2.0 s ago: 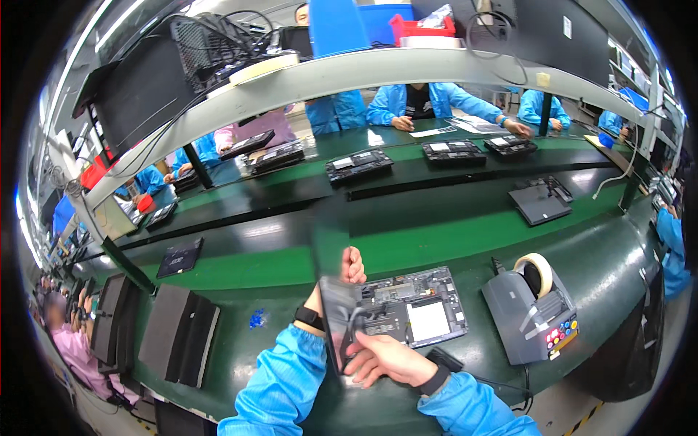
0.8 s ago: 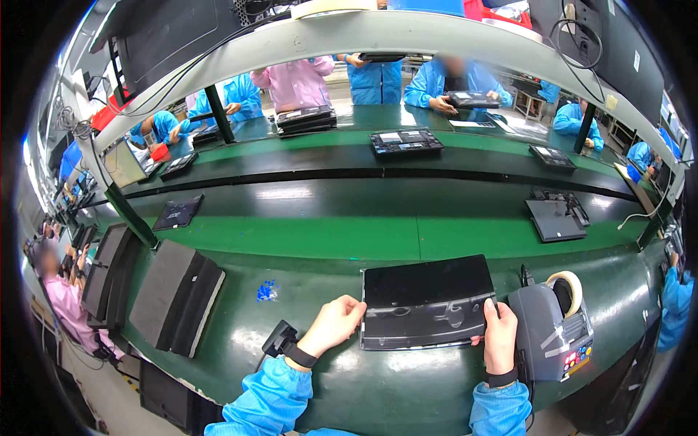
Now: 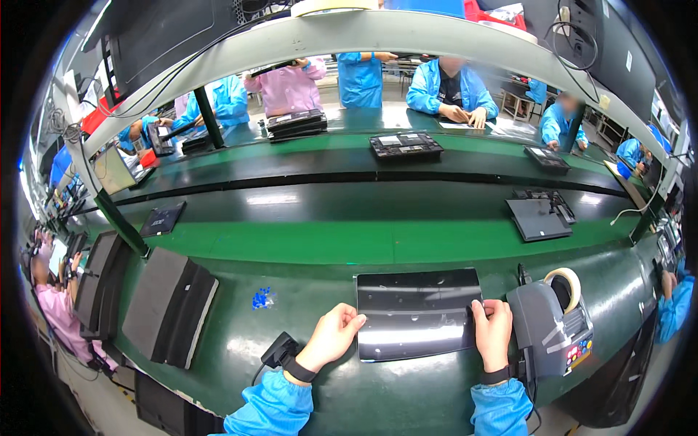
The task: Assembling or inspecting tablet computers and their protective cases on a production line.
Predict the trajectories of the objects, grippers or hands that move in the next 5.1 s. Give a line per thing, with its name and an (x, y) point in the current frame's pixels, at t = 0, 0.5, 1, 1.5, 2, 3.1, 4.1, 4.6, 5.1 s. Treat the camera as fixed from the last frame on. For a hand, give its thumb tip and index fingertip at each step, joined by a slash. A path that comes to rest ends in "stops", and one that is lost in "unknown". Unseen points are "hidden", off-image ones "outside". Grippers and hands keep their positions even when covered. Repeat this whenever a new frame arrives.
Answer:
black Acer tablet: (419, 315) (400, 325) (409, 316) (413, 313) (413, 315) (401, 324) (421, 293) (449, 298) (420, 361)
small piece of tape: hidden hidden hidden hidden hidden (385, 291) (341, 262) (366, 284) (361, 410)
left hand: (364, 317)/(356, 319) (343, 317)/(325, 325) (344, 318)/(327, 324) (350, 292)/(346, 279) (322, 294)/(319, 283) (356, 297)/(350, 285) (314, 274)/(312, 264) (340, 296)/(340, 287) (360, 315)/(386, 308)
right hand: (477, 307)/(486, 308) (459, 311)/(471, 319) (479, 296)/(474, 301) (479, 304)/(478, 307) (565, 394)/(560, 392) (396, 290)/(405, 277) (397, 390)/(406, 374) (455, 332)/(446, 327) (455, 362)/(449, 361)

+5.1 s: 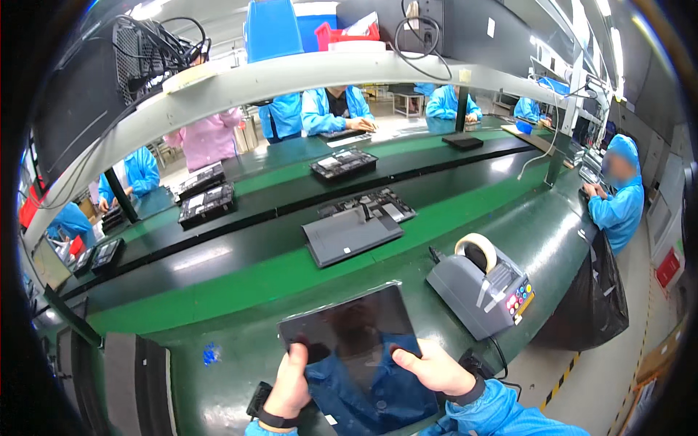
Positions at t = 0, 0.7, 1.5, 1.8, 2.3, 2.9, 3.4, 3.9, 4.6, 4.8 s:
black Acer tablet: (360, 360) (362, 363) (337, 357) (342, 355) (348, 351) (322, 327) (353, 215) (322, 233) stops
black Acer tablet: (357, 228) (357, 228) (357, 228) (357, 228) (357, 228) (357, 228) (357, 228) (357, 228) (206, 254) (187, 254)
small piece of tape: hidden hidden (364, 302) (367, 303) (363, 296) (338, 260) (427, 214) (407, 222) (361, 241) (361, 241)
left hand: (289, 337)/(313, 324) (300, 334)/(313, 327) (312, 336)/(319, 329) (312, 335)/(319, 328) (309, 335)/(317, 327) (268, 323)/(289, 313) (273, 332)/(271, 324) (277, 335)/(275, 327) (277, 336)/(274, 328) (266, 331)/(265, 325)
right hand: (394, 351)/(392, 352) (520, 316)/(514, 321) (376, 302)/(386, 310) (383, 292)/(376, 306) (375, 300)/(375, 303) (381, 325)/(376, 329) (411, 214)/(405, 218) (373, 221)/(380, 226) (321, 227)/(318, 237) (327, 228)/(319, 241)

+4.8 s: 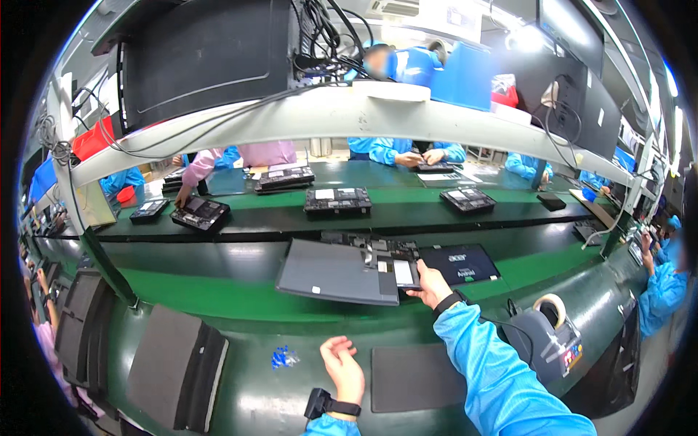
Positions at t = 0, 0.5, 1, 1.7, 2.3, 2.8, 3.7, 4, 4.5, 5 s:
black Acer tablet: (349, 269) (447, 387) (438, 393) (463, 389) (462, 383) (462, 382) (455, 388) (436, 386) (562, 340) (486, 369)
left hand: (342, 346)/(342, 339) (286, 385)/(317, 375) (351, 416)/(357, 409) (375, 364)/(368, 364) (387, 368)/(368, 375) (389, 368)/(379, 363) (255, 348)/(247, 349) (311, 359)/(316, 346) (458, 306)/(447, 331) (418, 310)/(409, 311)
right hand: (420, 259)/(407, 269) (490, 351)/(469, 360) (504, 361)/(506, 357) (461, 377)/(449, 372) (463, 377)/(451, 375) (463, 377)/(451, 375) (466, 376)/(454, 372) (443, 381)/(425, 388) (515, 371)/(494, 378) (496, 352)/(488, 357)

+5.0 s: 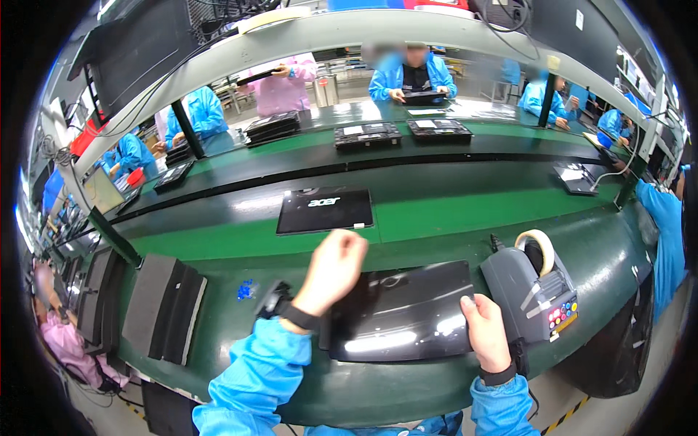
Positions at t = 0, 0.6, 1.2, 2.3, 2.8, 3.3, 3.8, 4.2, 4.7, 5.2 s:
black Acer tablet: (401, 313) (396, 313) (400, 310) (391, 305) (396, 307) (393, 306) (392, 308) (364, 320) (374, 316) (382, 318)
small piece of tape: hidden hidden hidden hidden hidden hidden (574, 334) (361, 302) (355, 282) (362, 284)
left hand: (363, 240)/(359, 242) (342, 315)/(331, 324) (347, 316)/(324, 327) (322, 284)/(326, 286) (330, 286)/(311, 264) (315, 288)/(305, 274) (314, 291)/(304, 278) (327, 293)/(314, 279) (331, 293)/(320, 280) (331, 292)/(321, 279)
right hand: (465, 299)/(457, 304) (457, 300)/(458, 303) (460, 294)/(474, 292) (457, 287)/(463, 288) (463, 286)/(467, 286) (467, 325)/(485, 316) (573, 339)/(567, 342) (374, 309)/(384, 299) (378, 269)/(385, 256) (363, 297)/(376, 285)

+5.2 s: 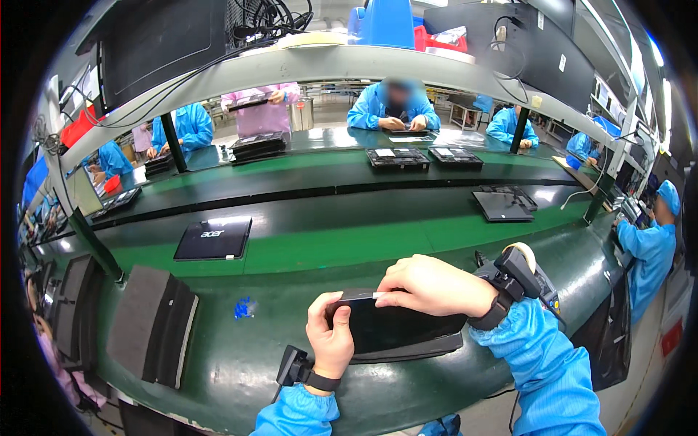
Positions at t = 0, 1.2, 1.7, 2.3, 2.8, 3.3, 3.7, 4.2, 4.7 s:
black Acer tablet: (398, 325) (404, 350) (386, 353) (392, 350) (389, 351) (394, 350) (386, 344) (297, 245) (301, 227)
small piece of tape: (378, 295) (359, 396) (349, 397) (353, 394) (352, 396) (354, 396) (350, 392) hidden hidden
small piece of tape: hidden hidden hidden (536, 317) (436, 305) (436, 309) (420, 298) hidden hidden
left hand: (347, 306)/(337, 294) (348, 306)/(362, 300) (327, 310)/(339, 319) (342, 308)/(353, 310) (339, 310)/(349, 312) (340, 311)/(351, 311) (326, 308)/(338, 309) (260, 255)/(251, 251) (268, 235)/(268, 238)
right hand: (383, 307)/(390, 296) (439, 331)/(433, 339) (568, 331)/(555, 341) (536, 321)/(534, 321) (440, 301)/(448, 308) (433, 306)/(421, 314) (424, 299)/(415, 309) (448, 277)/(432, 290) (440, 293)/(448, 286)

